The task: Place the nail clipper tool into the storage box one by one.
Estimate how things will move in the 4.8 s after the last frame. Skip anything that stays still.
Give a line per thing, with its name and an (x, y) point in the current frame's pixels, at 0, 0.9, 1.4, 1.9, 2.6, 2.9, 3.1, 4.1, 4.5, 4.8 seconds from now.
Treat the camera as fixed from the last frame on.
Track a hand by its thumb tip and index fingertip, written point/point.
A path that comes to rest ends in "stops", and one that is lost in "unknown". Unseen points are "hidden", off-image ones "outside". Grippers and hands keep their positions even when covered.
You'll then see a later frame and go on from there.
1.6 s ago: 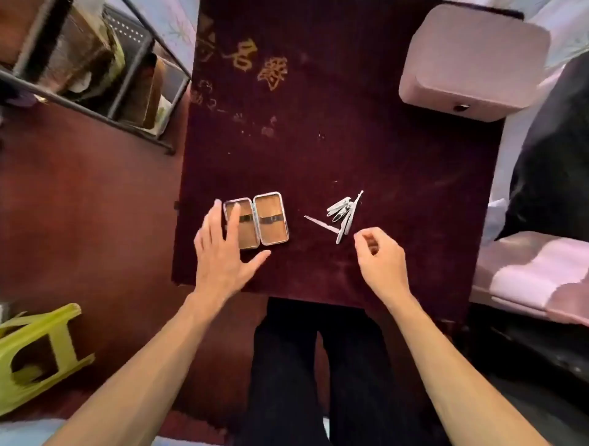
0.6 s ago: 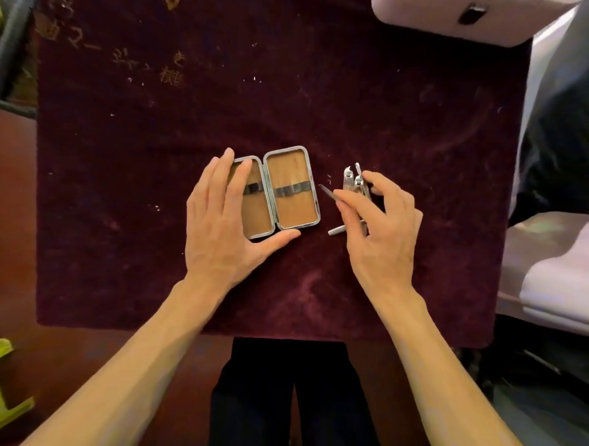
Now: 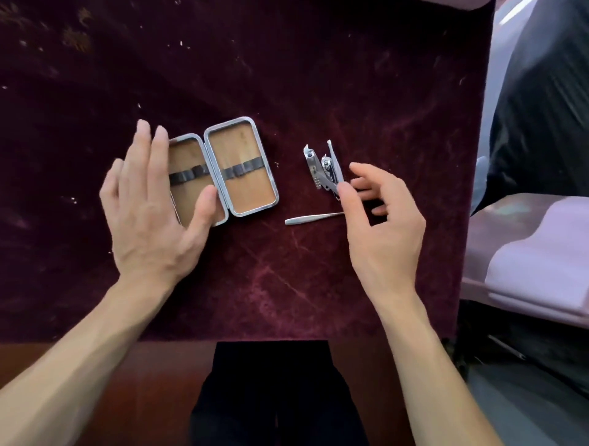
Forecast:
slim steel loop-tipped pick: (318, 217) (308, 203) (294, 223) (296, 210) (287, 204) (276, 209) (275, 208) (271, 190) (264, 171) (264, 166)
flat steel nail file with slanted tip: (287, 185) (301, 196) stops
left hand: (205, 186)/(149, 131) (214, 193)/(176, 137) (203, 192)/(175, 137) (202, 192)/(174, 138) (203, 193)/(179, 138) stops
right hand: (345, 188)/(354, 167) (311, 212)/(313, 212) (313, 211)/(319, 193) (298, 214)/(308, 180) (292, 227)/(298, 224) (282, 232)/(286, 232) (279, 229)/(283, 229) (272, 211)/(282, 219) (264, 193)/(279, 209) (264, 187)/(278, 207)

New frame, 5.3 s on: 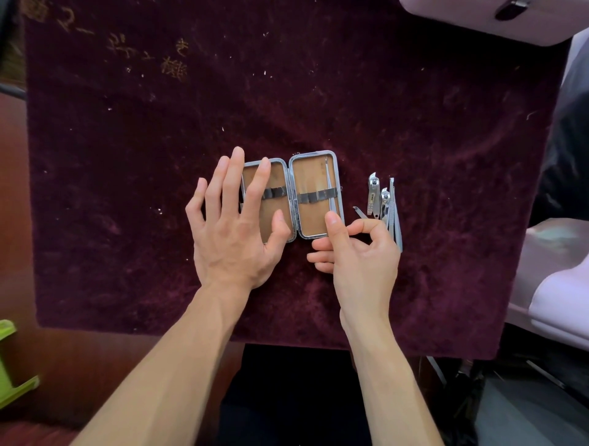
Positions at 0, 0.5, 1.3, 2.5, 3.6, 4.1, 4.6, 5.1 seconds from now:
slim steel ear pick: (398, 223) (398, 223) (402, 220) (413, 225) (332, 237) (333, 232) (326, 218) (325, 212)
right hand: (332, 212)/(343, 230) (400, 249)/(419, 247) (394, 240)/(397, 242) (412, 231)/(404, 235) (348, 247)/(347, 261) (339, 244)/(334, 274) (332, 233)/(331, 263) (335, 232)/(331, 251)

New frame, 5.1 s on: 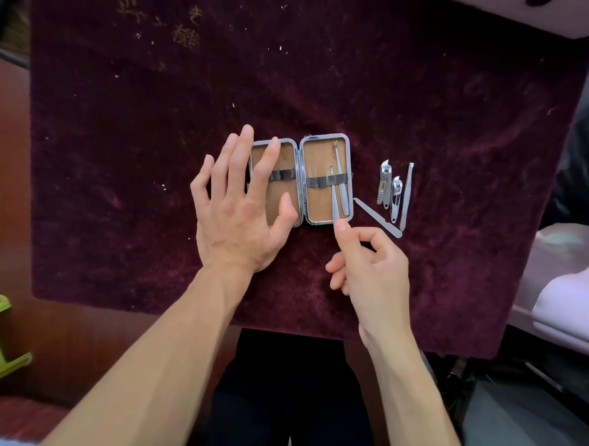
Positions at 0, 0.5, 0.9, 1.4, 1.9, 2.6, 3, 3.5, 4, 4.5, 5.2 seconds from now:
slim steel ear pick: (334, 199) (332, 187) (332, 181) stops
flat steel nail file with slanted tip: (378, 218) (378, 218) (378, 218) (378, 218) (378, 218) (378, 218) (378, 218) (376, 216) (378, 218) (354, 213) (327, 203)
right hand: (343, 219)/(338, 239) (343, 214)/(337, 239) (340, 206)/(338, 239) (339, 203)/(338, 236) (339, 202)/(338, 237) (354, 205)/(338, 239) (403, 219)/(393, 236) (387, 229)/(400, 213) (389, 236)/(394, 224) (366, 239)/(358, 240) (333, 223)/(343, 233)

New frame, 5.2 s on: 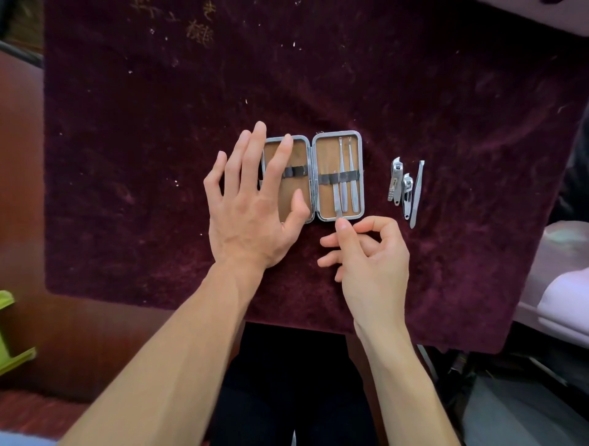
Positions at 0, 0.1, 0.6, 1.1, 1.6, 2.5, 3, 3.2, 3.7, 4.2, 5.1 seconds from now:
flat steel nail file with slanted tip: (337, 200) (337, 196) (333, 179) (334, 174) stops
slim steel cuticle pusher: (417, 194) (417, 194) (417, 194) (417, 194) (417, 194) (418, 192) (420, 196) (365, 207) (326, 215) (325, 197) (325, 177)
right hand: (344, 219)/(353, 229) (344, 216)/(355, 230) (340, 199)/(357, 218) (342, 194)/(357, 217) (372, 220)/(372, 246) (418, 210)/(421, 209) (424, 218)/(426, 206) (368, 235)/(370, 221) (335, 239)/(336, 221) (325, 226)/(331, 202) (327, 220)/(328, 183)

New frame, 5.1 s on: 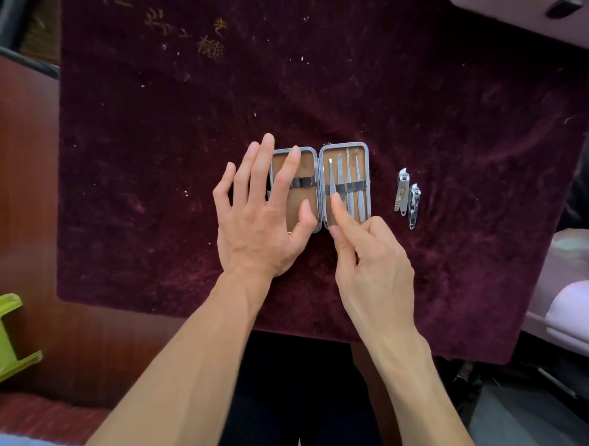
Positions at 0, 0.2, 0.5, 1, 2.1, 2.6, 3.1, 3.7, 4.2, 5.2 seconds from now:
right hand: (334, 230)/(336, 194) (334, 231)/(334, 193) (355, 220)/(362, 179) (334, 211)/(335, 166) (344, 217)/(336, 173) (338, 223)/(337, 180) (338, 228)/(336, 184) (341, 224)/(342, 181) (354, 222)/(349, 176) (338, 158)/(339, 162)

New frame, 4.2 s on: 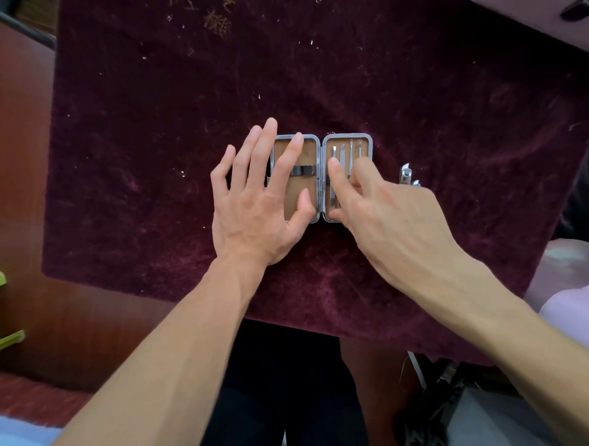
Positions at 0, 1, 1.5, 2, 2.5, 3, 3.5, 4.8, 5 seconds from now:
open metal manicure case with tan lining: (321, 178) (320, 179) (321, 179) (321, 179) (320, 178) (321, 179) (320, 182) (312, 191) (312, 191)
larger slanted steel nail clipper: (406, 175) (406, 175) (406, 175) (406, 175) (406, 175) (406, 175) (402, 160) (295, 226) (300, 233)
left hand: (301, 189)/(289, 137) (299, 190)/(289, 138) (299, 189)/(288, 138) (300, 189)/(290, 137) (298, 190)/(288, 137) (303, 191)/(289, 136) (301, 190)/(279, 134) (293, 237)/(303, 226) (293, 244)/(302, 237)
right hand: (353, 216)/(350, 168) (341, 148)/(342, 153) (336, 148)/(341, 158) (354, 131)/(355, 149) (406, 211)/(424, 194) (413, 199)/(422, 186) (403, 159)/(404, 163) (312, 220)/(304, 218) (308, 211)/(304, 203)

